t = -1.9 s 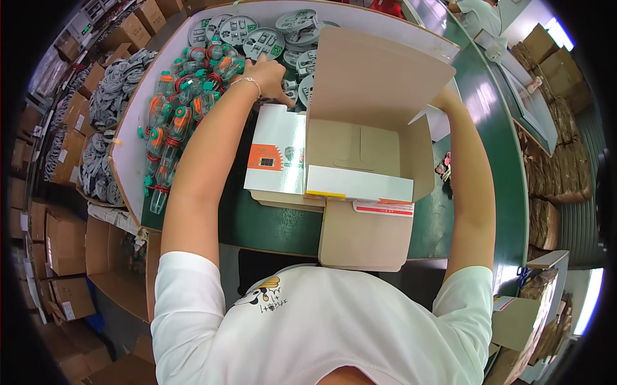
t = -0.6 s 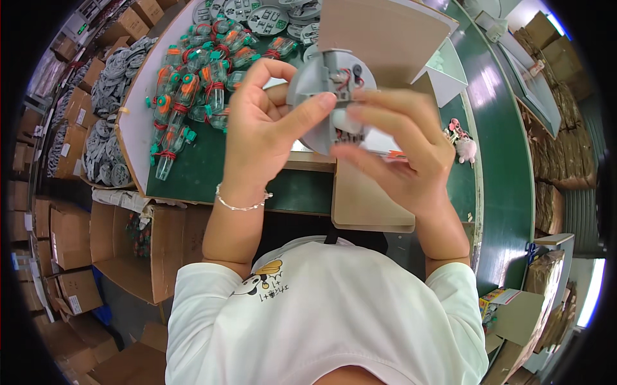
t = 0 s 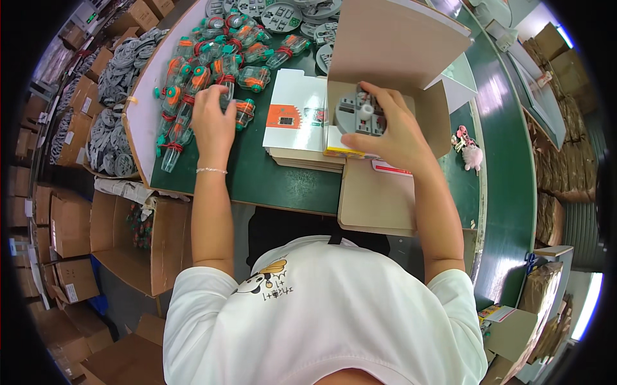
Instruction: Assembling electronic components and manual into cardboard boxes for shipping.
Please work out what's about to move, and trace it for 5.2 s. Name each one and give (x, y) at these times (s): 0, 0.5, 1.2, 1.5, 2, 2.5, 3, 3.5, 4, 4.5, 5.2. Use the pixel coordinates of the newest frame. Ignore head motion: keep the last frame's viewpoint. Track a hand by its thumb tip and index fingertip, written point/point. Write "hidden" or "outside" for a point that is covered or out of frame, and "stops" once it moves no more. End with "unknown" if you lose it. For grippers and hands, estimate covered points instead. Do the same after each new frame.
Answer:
printed cardboard toy box: (386, 111) (386, 111) (397, 117) (505, 148) (523, 213) (521, 272) stops
gray round electronic base: (362, 116) (385, 113) (385, 113) (487, 134) (510, 201) (511, 262) stops
small white plastic cap: (366, 111) (388, 108) hidden hidden hidden hidden hidden hidden hidden hidden hidden
clear teal and orange toy bundle: (225, 79) (372, 66) (421, 117) (500, 159) (510, 225) (508, 284) stops
printed cardboard toy box: (313, 125) (313, 125) (313, 125) (313, 125) (361, 131) (366, 143) (373, 112) (369, 134) (372, 134) (376, 140) (371, 141)
left hand: (234, 99)/(224, 83) (354, 98)/(351, 78) (410, 151)/(401, 118) (290, 112)/(266, 92) (289, 122)/(264, 92) (284, 150)/(292, 89) (322, 115)/(284, 47) (314, 140)/(319, 86) (329, 156)/(364, 107) (319, 137)/(353, 103) (337, 153)/(367, 110)
right hand: (351, 138)/(368, 85) (441, 109)/(466, 93) (439, 132)/(437, 144) (515, 191)/(508, 200) (512, 239)/(507, 248) (429, 127)/(432, 121) (441, 170)/(449, 172) (416, 170)/(450, 130) (412, 166)/(412, 131) (416, 145)/(403, 113) (380, 130)/(389, 119)

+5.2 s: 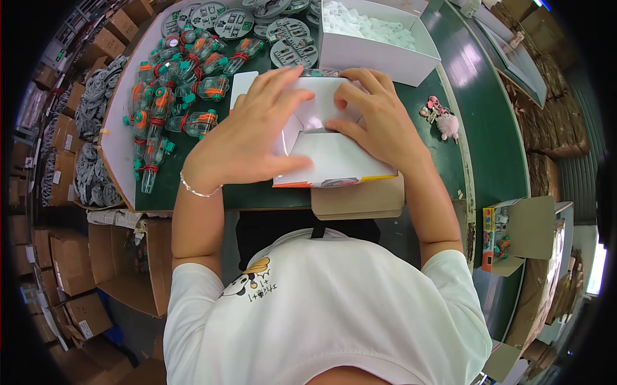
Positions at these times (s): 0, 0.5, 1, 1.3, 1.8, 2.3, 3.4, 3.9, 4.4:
printed cardboard toy box: (330, 130) (315, 58) (331, 88) (325, 92) (331, 90) (328, 84) stops
gray round electronic base: hidden hidden hidden hidden hidden hidden (255, 36) (198, 63) (288, 76)
small white plastic cap: hidden hidden hidden hidden hidden hidden hidden (407, 24) (326, 50)
left hand: (294, 150)/(314, 100) (331, 119)/(216, 37) (303, 126)/(289, 99) (297, 131)/(286, 121) (297, 133)/(286, 122) (242, 43)/(236, 36) (263, 33)/(253, 29) (161, 88)/(164, 78) (278, 108)/(262, 97)
right hand: (338, 117)/(344, 104) (382, 130)/(409, 72) (325, 129)/(328, 118) (354, 130)/(346, 124) (330, 131)/(328, 125) (412, 12)/(414, 9) (389, 59)/(391, 57) (408, 20)/(407, 25) (338, 41)/(339, 33)

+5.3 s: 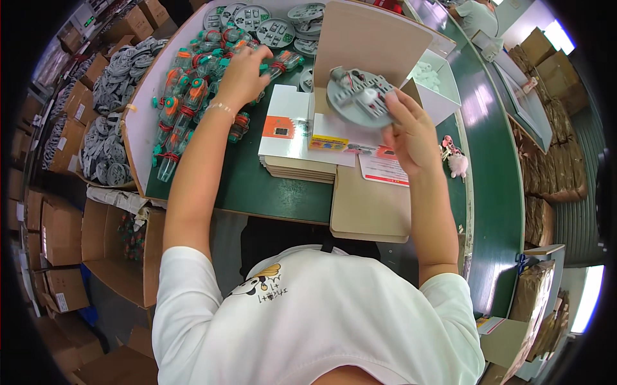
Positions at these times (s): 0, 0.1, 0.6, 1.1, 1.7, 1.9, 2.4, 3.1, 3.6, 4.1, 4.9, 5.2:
printed cardboard toy box: (364, 116) (364, 116) (364, 116) (364, 116) (361, 112) (382, 112) (472, 145) (504, 167) (512, 238) (527, 246) stops
gray round electronic base: (362, 97) (356, 97) (336, 105) (327, 96) (327, 96) (372, 106) hidden hidden (502, 229) (511, 243) stops
small white plastic cap: (367, 96) (354, 91) (334, 98) hidden hidden hidden hidden hidden hidden hidden hidden hidden
clear teal and orange toy bundle: (281, 65) (282, 65) (258, 55) (391, 93) (387, 115) (404, 117) (476, 167) (496, 230) (500, 253) (509, 266) stops
printed cardboard toy box: (349, 164) (349, 164) (349, 164) (349, 164) (349, 164) (349, 164) (403, 165) (370, 168) (319, 149) (350, 109) (354, 134) (357, 136)
left hand: (268, 67)/(265, 58) (267, 75)/(270, 63) (252, 44)/(246, 34) (386, 102)/(397, 84) (383, 155)/(384, 114) (323, 120)/(307, 85) (371, 145)/(359, 108) (335, 142)/(332, 117) (219, 150)/(220, 121) (269, 145)/(264, 80) (304, 140)/(291, 96) (314, 156)/(326, 119)
right hand: (388, 101)/(381, 92) (373, 97)/(372, 93) (348, 121)/(370, 103) (416, 115)/(431, 100) (396, 132)/(397, 141) (426, 141)/(424, 152) (491, 194)/(481, 197) (507, 218)/(500, 214) (503, 268)/(499, 275) (429, 95)/(439, 69) (399, 159)/(429, 121) (400, 159)/(423, 112)

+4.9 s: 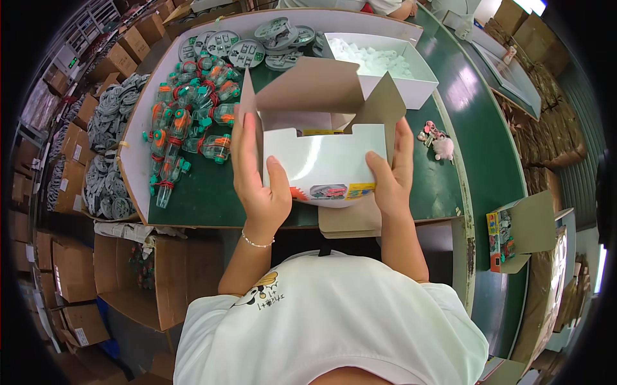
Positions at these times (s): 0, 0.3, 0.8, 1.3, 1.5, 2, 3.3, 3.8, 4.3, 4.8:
printed cardboard toy box: (323, 140) (328, 140) (325, 137) (324, 136) (325, 137) (323, 136) (336, 117) (339, 121) (332, 108) (332, 108)
gray round electronic base: (294, 90) (294, 90) (294, 90) (294, 90) (294, 90) (294, 90) (294, 90) (294, 90) (294, 90) (276, 78)
left hand: (273, 155)/(252, 117) (286, 168)/(289, 132) (289, 159)/(290, 112) (288, 148)/(299, 92) (290, 149)/(298, 92) (298, 189)/(313, 94) (314, 157)/(306, 144) (316, 159)/(306, 153) (271, 102)/(263, 82) (295, 91)/(294, 77)
right hand: (372, 156)/(397, 112) (376, 155)/(390, 104) (365, 139)/(370, 94) (353, 133)/(342, 112) (328, 129)/(338, 119) (339, 119)/(340, 104) (343, 157)/(344, 148) (350, 158)/(344, 151) (364, 108)/(367, 95) (394, 65)/(403, 79)

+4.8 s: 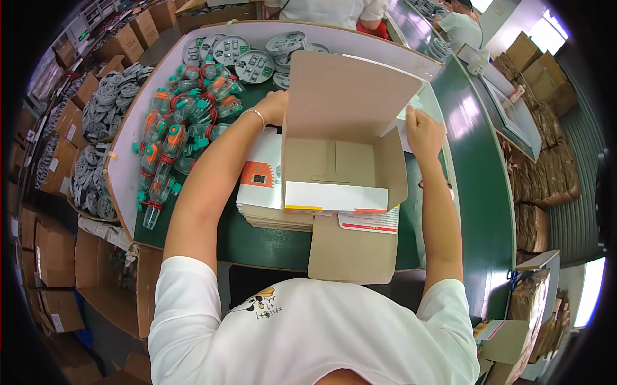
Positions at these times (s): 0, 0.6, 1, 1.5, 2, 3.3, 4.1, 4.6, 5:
printed cardboard toy box: (339, 164) (339, 164) (339, 164) (339, 164) (339, 164) (339, 164) (339, 164) (353, 186) (494, 224)
gray round electronic base: (281, 114) (269, 98) (212, 119) (296, 191) (306, 207) (315, 181) (315, 181) (327, 178) (479, 209)
small white plastic cap: hidden hidden (438, 75) (321, 192) (322, 217) (311, 170) (311, 170) (316, 162) hidden
clear teal and orange toy bundle: hidden hidden hidden hidden hidden (209, 115) (372, 190) (374, 194) (484, 227)
left hand: (298, 117)/(299, 101) (267, 89)/(261, 87) (179, 113)/(189, 103) (282, 195)/(264, 157) (258, 197)/(254, 174) (202, 123)/(190, 116) (370, 224)/(370, 189) (307, 203)/(294, 189) (269, 188)/(241, 164)
right hand: (408, 108)/(414, 124) (395, 116)/(397, 113) (435, 84)/(433, 76) (335, 193)/(327, 181) (295, 241)/(311, 160) (424, 192)/(438, 178) (392, 200)/(381, 171) (391, 191)/(389, 201) (487, 252)/(478, 251)

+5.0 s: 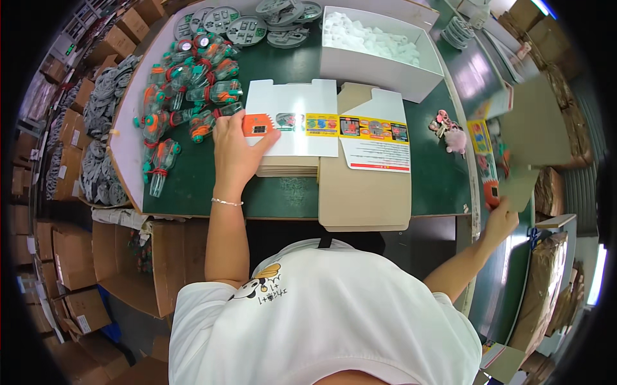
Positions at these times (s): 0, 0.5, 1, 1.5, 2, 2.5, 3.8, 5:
printed cardboard toy box: (511, 149) (522, 225) stops
gray round electronic base: (493, 133) (509, 204) (509, 204) (509, 204) (509, 204) (509, 204) (509, 204) hidden
clear teal and orange toy bundle: (501, 159) (510, 239) (510, 239) (510, 239) (510, 239) (510, 239) (510, 239) hidden
printed cardboard toy box: (335, 133) (332, 133) (311, 114) (344, 99) (338, 119) (340, 112) (338, 107) (338, 88)
left hand: (274, 134)/(244, 114) (258, 126)/(247, 103) (240, 157)/(239, 79) (297, 117)/(251, 62) (263, 153)/(249, 89) (306, 146)/(324, 114) (311, 138)/(321, 81) (322, 123)/(310, 115)
right hand: (507, 195)/(498, 195) (526, 220)/(534, 230) (383, 90)/(389, 98) (414, 140)/(429, 127) (389, 145)/(408, 98) (385, 136)/(407, 85) (341, 94)/(352, 85) (346, 120)/(346, 112)

